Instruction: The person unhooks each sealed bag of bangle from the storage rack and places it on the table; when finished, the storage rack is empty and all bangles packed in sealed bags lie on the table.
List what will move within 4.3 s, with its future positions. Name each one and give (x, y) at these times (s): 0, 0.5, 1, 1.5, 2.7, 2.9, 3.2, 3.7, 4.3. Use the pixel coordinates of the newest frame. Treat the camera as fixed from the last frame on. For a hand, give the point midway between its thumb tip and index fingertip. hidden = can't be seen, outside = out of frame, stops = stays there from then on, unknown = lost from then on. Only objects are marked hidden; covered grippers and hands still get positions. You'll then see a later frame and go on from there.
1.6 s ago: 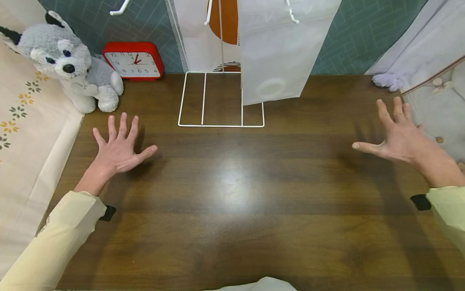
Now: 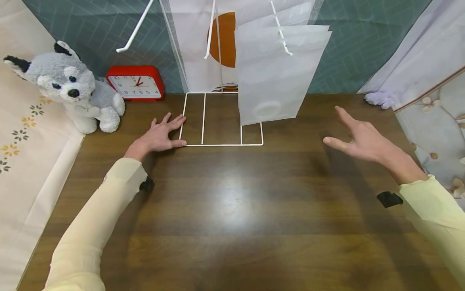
sealed bag with white bangle: (277, 76) (277, 76) (277, 76) (277, 76) (278, 82) (278, 82) (278, 83) (281, 87) (286, 91)
right hand: (331, 122) (334, 90) (333, 52) (326, 46) (297, 42) (296, 42) (296, 42) (300, 42) (305, 47)

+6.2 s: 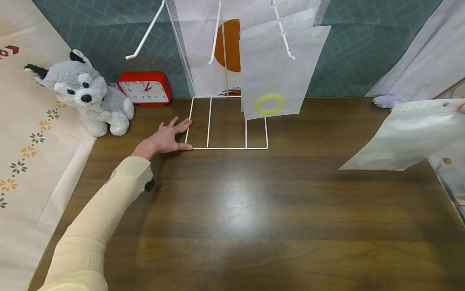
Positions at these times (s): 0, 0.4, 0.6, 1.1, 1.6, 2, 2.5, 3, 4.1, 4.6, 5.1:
sealed bag with white bangle: hidden (383, 128) (372, 125) (361, 125) (354, 124) (352, 125) (350, 127) (349, 129) stops

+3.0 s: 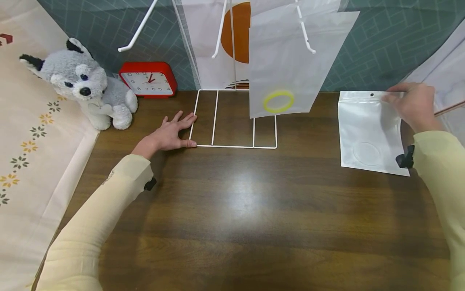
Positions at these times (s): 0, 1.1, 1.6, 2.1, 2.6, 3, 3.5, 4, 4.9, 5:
sealed bag with yellow bangle: (294, 65) (294, 65) (294, 65) (294, 65) (292, 69) (293, 68) (294, 70) (297, 73) (310, 97) (312, 98)
right hand: (387, 96) (401, 86) (372, 72) (352, 33) (336, 24) (319, 22) (318, 21) (324, 25) (349, 46) (351, 47)

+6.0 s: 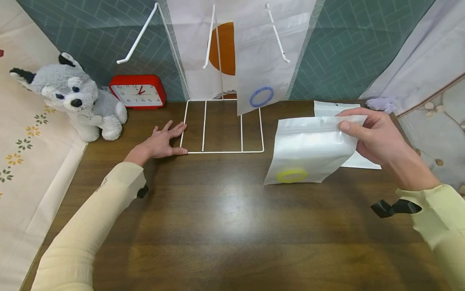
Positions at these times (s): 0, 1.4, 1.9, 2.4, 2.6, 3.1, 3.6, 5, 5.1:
sealed bag with yellow bangle: (311, 150) (296, 150) (295, 151) (294, 149) (294, 148) (294, 145) (293, 141) (290, 131) (290, 131)
right hand: (336, 122) (312, 113) (307, 113) (301, 112) (300, 111) (300, 108) (300, 104) (299, 96) (299, 96)

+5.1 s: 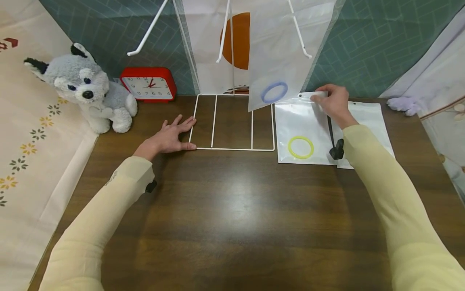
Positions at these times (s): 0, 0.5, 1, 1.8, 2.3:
right hand: (314, 93) (324, 88) (337, 74) (333, 21) (326, 12)

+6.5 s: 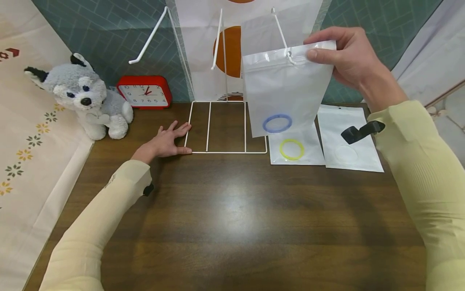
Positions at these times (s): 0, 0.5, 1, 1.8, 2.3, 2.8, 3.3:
sealed bag with blue bangle: (285, 91) (286, 97) (289, 101) (293, 132) (276, 162) (259, 197) (253, 195)
right hand: (303, 48) (306, 52) (312, 55) (321, 91) (303, 134) (277, 161) (265, 151)

